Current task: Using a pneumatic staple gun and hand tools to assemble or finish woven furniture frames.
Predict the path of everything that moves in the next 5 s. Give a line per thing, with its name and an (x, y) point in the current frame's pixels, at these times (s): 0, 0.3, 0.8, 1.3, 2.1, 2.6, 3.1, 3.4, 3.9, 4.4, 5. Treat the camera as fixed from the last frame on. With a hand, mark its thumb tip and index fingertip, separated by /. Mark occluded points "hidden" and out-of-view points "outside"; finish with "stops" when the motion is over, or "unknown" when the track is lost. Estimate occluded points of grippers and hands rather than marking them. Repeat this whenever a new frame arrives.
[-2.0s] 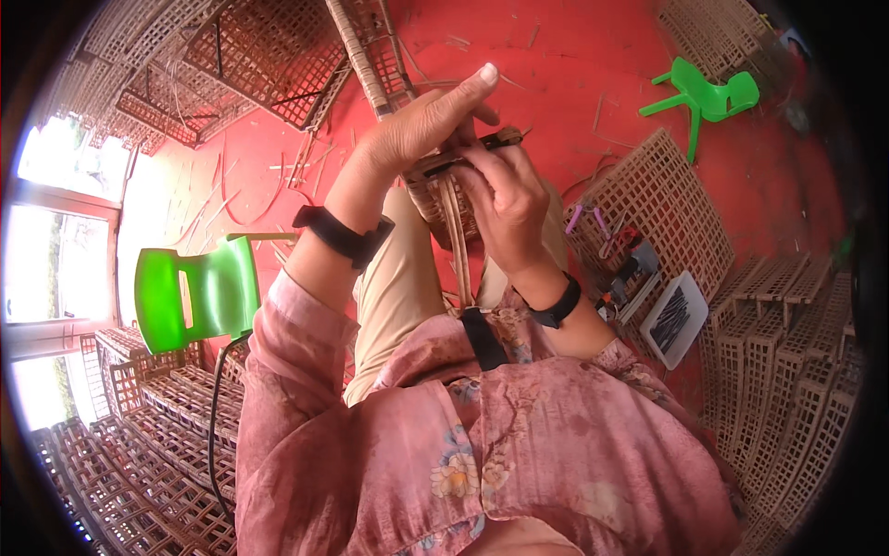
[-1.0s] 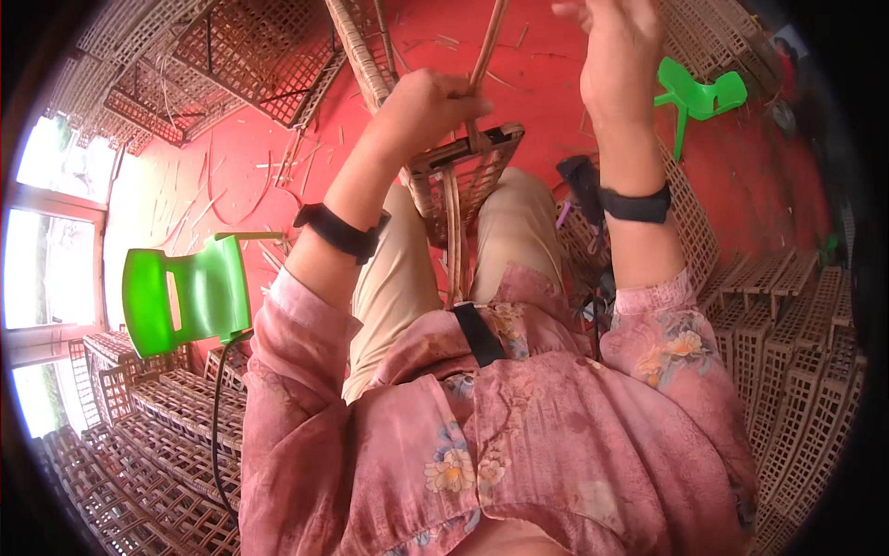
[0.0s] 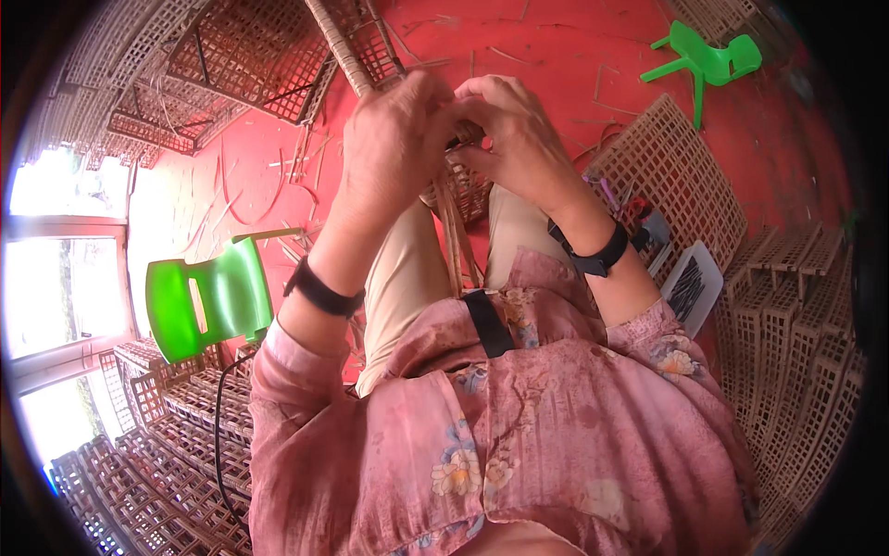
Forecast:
woven wicker furniture frame: (451, 164) (455, 170) (386, 59) (398, 53) (399, 93) (424, 162) (418, 157) (420, 162) (421, 155) (396, 102) (416, 161)
flat rattan wrapping strip: hidden hidden (446, 189) (450, 175) (458, 173) (462, 171) (460, 163) (460, 160) (540, 214) (484, 189) (479, 167)
left hand: (455, 109)/(440, 98) (464, 129)/(450, 113) (446, 135)/(447, 109) (460, 138)/(462, 123) (481, 136)/(477, 128) (485, 138)/(475, 131) (494, 129)/(479, 136) (477, 123)/(468, 123) (462, 120)/(466, 123) (463, 145)/(464, 147) (449, 138)/(461, 133)
right hand: (465, 143)/(457, 113) (465, 137)/(457, 103) (455, 179)/(468, 152) (453, 170)/(457, 139) (457, 163)/(474, 145) (462, 169)/(481, 149) (451, 173)/(462, 168) (462, 175)/(476, 167) (524, 193)/(503, 175) (507, 202)/(494, 181) (479, 176)/(473, 171)

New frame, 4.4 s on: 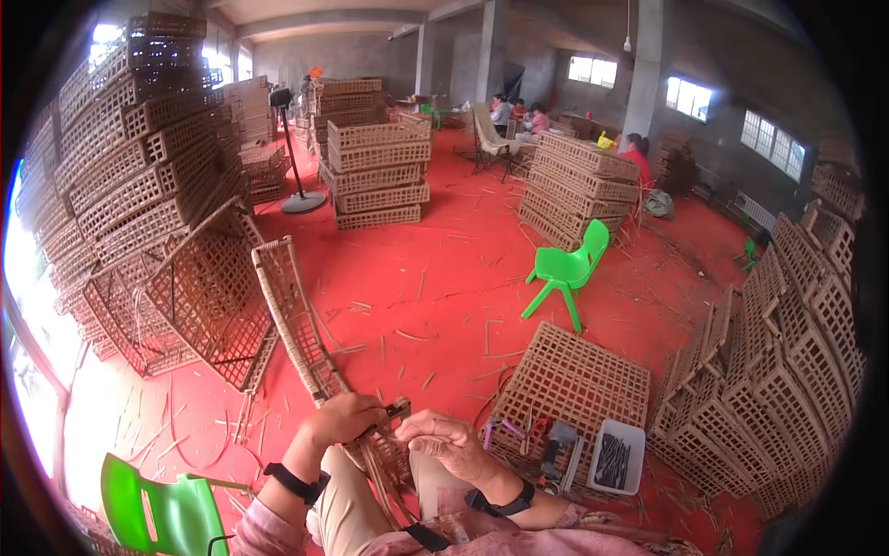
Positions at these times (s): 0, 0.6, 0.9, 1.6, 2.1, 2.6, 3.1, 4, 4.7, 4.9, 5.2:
woven wicker furniture frame: (333, 389) (351, 431) (351, 431) (353, 430) (346, 429) (344, 430) (342, 430) (350, 423) (383, 437) (372, 430) (348, 428)
flat rattan wrapping strip: (396, 442) (394, 431) (384, 431) (383, 430) (385, 423) (376, 421) (366, 383) (375, 359) (381, 414) (383, 435) (378, 431)
left hand: (381, 417)/(382, 419) (371, 413)/(379, 409) (384, 404)/(384, 402) (382, 404)/(388, 396) (391, 369)/(385, 392) (387, 359)/(383, 384) (364, 351)/(386, 377) (366, 393)/(351, 394) (377, 410)/(370, 401) (373, 409)/(366, 393) (384, 404)/(375, 399)
right hand: (411, 447)/(401, 437) (395, 437)/(391, 435) (392, 439)/(390, 438) (385, 435)/(382, 429) (388, 431)/(398, 423) (379, 421)/(378, 411) (373, 349)/(373, 343) (386, 416)/(374, 401) (386, 408)/(378, 392) (412, 413)/(412, 392) (381, 445)/(383, 423)

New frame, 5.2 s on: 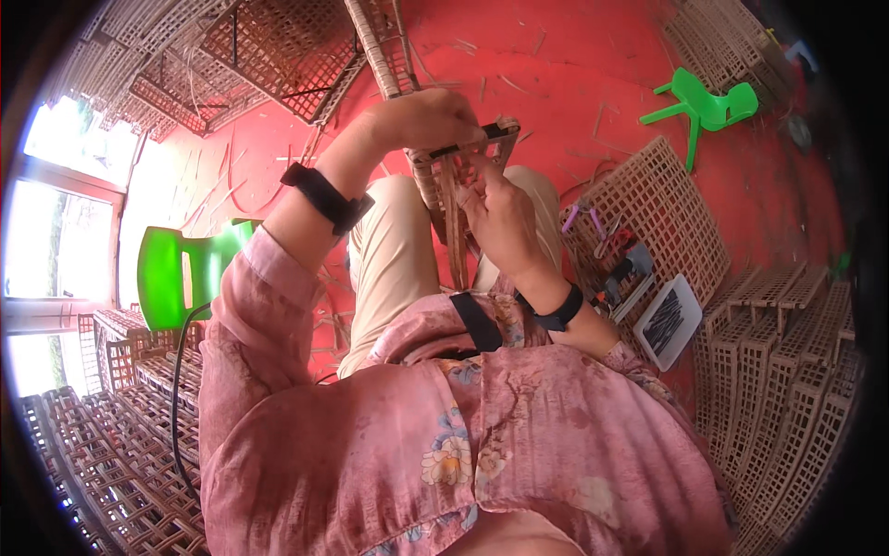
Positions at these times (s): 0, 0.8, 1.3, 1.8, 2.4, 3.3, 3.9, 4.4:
flat rattan wrapping strip: (461, 170) (488, 180) (472, 169) (461, 173) (460, 166) (448, 136) (444, 102) (423, 110)
left hand: (478, 137)/(468, 130) (475, 135)/(472, 134) (473, 134)/(470, 136) (475, 136)/(470, 135) (470, 130)/(468, 128) (493, 90)/(486, 123) (453, 132)/(445, 128) (434, 132)/(424, 131)
right hand: (459, 188)/(469, 162) (497, 204)/(488, 180) (473, 184)/(472, 182) (465, 181)/(461, 180) (463, 169)/(458, 166) (455, 119)/(462, 111) (435, 68)/(437, 64) (530, 269)/(508, 230)

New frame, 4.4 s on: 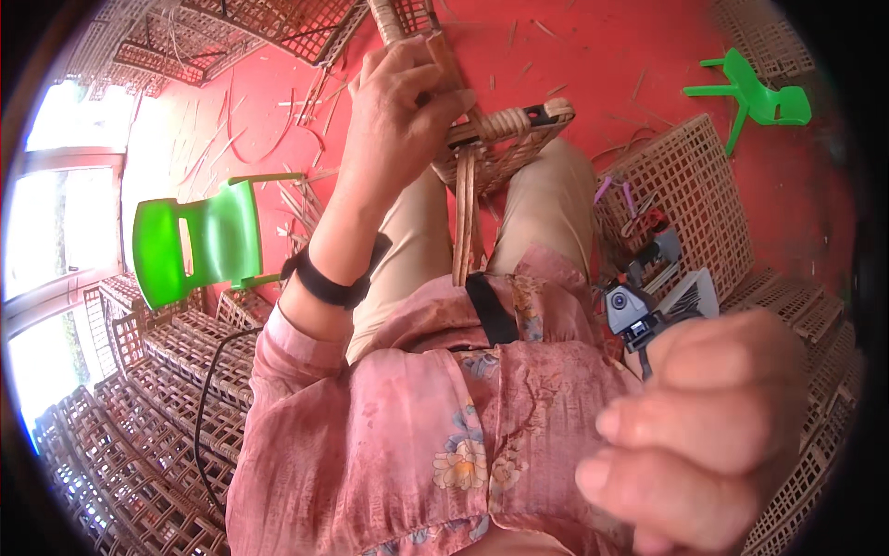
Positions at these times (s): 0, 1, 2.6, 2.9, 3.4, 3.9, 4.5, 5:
woven wicker furniture frame: (458, 139) (478, 119) (481, 133) (476, 128) (469, 136) (400, 78) (403, 83) (404, 87)
flat rattan wrapping strip: (447, 69) (464, 67) (467, 70) (474, 66) (484, 52) (503, 50) (509, 48) (511, 46)
gray pneumatic staple gun: (658, 256) (658, 256) (675, 265) (678, 254) (720, 238) (544, 171) (539, 148) (527, 144)
left hand: (460, 99)/(447, 95) (468, 104)/(458, 96) (463, 114)/(461, 97) (471, 108)/(462, 102) (476, 88)/(463, 89) (491, 79)/(480, 91) (500, 82)/(490, 94) (503, 84)/(494, 94)
right hand: (562, 474)/(552, 401) (479, 373)/(454, 361) (656, 258)/(665, 256) (661, 251)/(659, 257) (716, 239)/(722, 224) (645, 242)/(644, 186) (637, 231)/(641, 174) (626, 213)/(650, 198)

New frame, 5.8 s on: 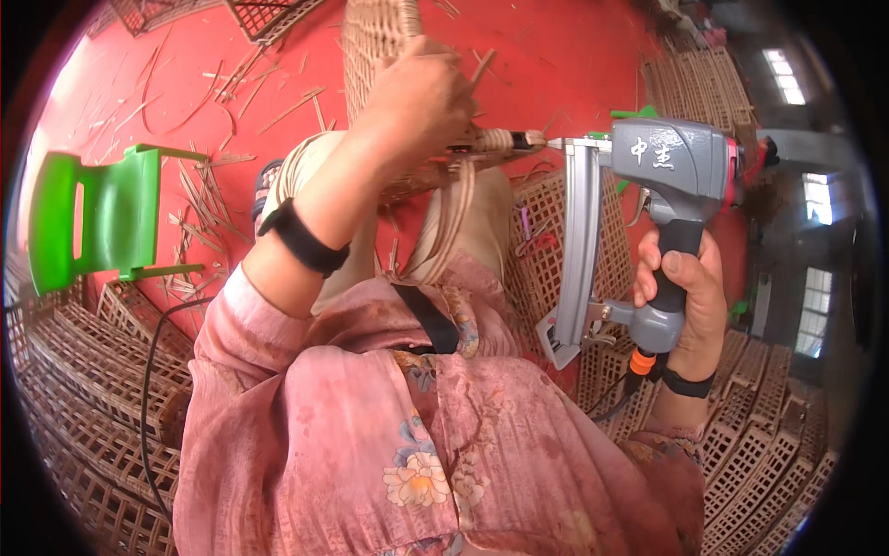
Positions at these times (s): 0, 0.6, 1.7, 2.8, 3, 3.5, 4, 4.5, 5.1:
woven wicker furniture frame: (389, 69) (459, 104) (444, 125) (417, 140) (409, 146) (374, 81) (385, 87) (378, 87) (386, 54)
flat rattan wrapping strip: (478, 75) (439, 60) (425, 64) (483, 73) (488, 71) (512, 74) (517, 63) (518, 61) (483, 52)
gray pneumatic staple gun: (653, 208) (557, 266) (551, 262) (684, 235) (654, 216) (630, 191) (628, 174) (613, 165) (649, 209)
left hand: (461, 104)/(451, 103) (453, 142)/(412, 117) (456, 109)/(430, 115) (463, 122)/(456, 106) (474, 115)/(464, 103) (499, 105)/(475, 102) (508, 99)/(481, 99) (511, 94)/(486, 94) (494, 91)/(465, 92)
right hand: (663, 248)/(651, 226) (551, 263)/(573, 254) (535, 263)/(538, 268) (679, 301)/(672, 261) (656, 295)/(645, 249) (636, 276)/(631, 230) (634, 251)/(640, 230) (620, 239)/(603, 197) (638, 266)/(637, 253)

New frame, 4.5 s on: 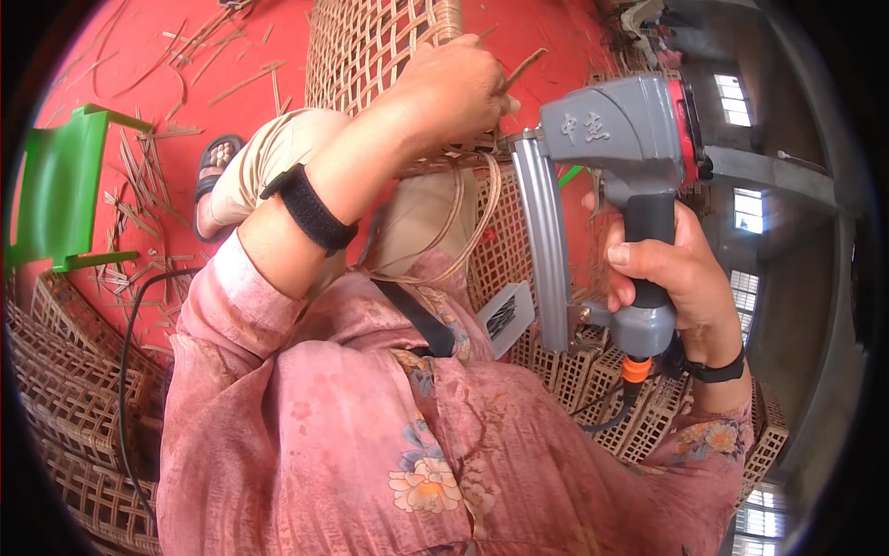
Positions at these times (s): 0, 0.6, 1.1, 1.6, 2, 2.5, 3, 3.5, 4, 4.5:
woven wicker furniture frame: (375, 69) (398, 38) (456, 122) (481, 94) (470, 81) (468, 136) (440, 140) (419, 138) (401, 148) (401, 150)
flat rattan wrapping strip: (520, 72) (490, 57) (469, 40) (485, 44) (494, 27) (470, 64) (474, 64) (483, 69) stops
gray pneumatic staple gun: (618, 188) (624, 222) (526, 238) (497, 252) (494, 264) (494, 264) (494, 264) (494, 264) (494, 264) hidden
red-handled scissors: (479, 236) (479, 236) (479, 236) (479, 236) (476, 231) (500, 223) (603, 209) (574, 232) (578, 234) (554, 231)
left hand: (507, 101)/(480, 96) (493, 96)/(461, 91) (456, 136)/(444, 106) (486, 105)/(445, 101) (479, 93)/(438, 79) (489, 108)/(451, 116) (488, 99)/(473, 92) (497, 98)/(475, 93) stops
right hand: (614, 248)/(595, 210) (609, 269)/(605, 258) (523, 238)/(526, 225) (487, 256)/(507, 256) (448, 242)/(463, 237) (489, 231)/(487, 229) (576, 229)/(580, 204) (550, 267)/(557, 232) (560, 263)/(564, 230) (531, 261)/(540, 231)

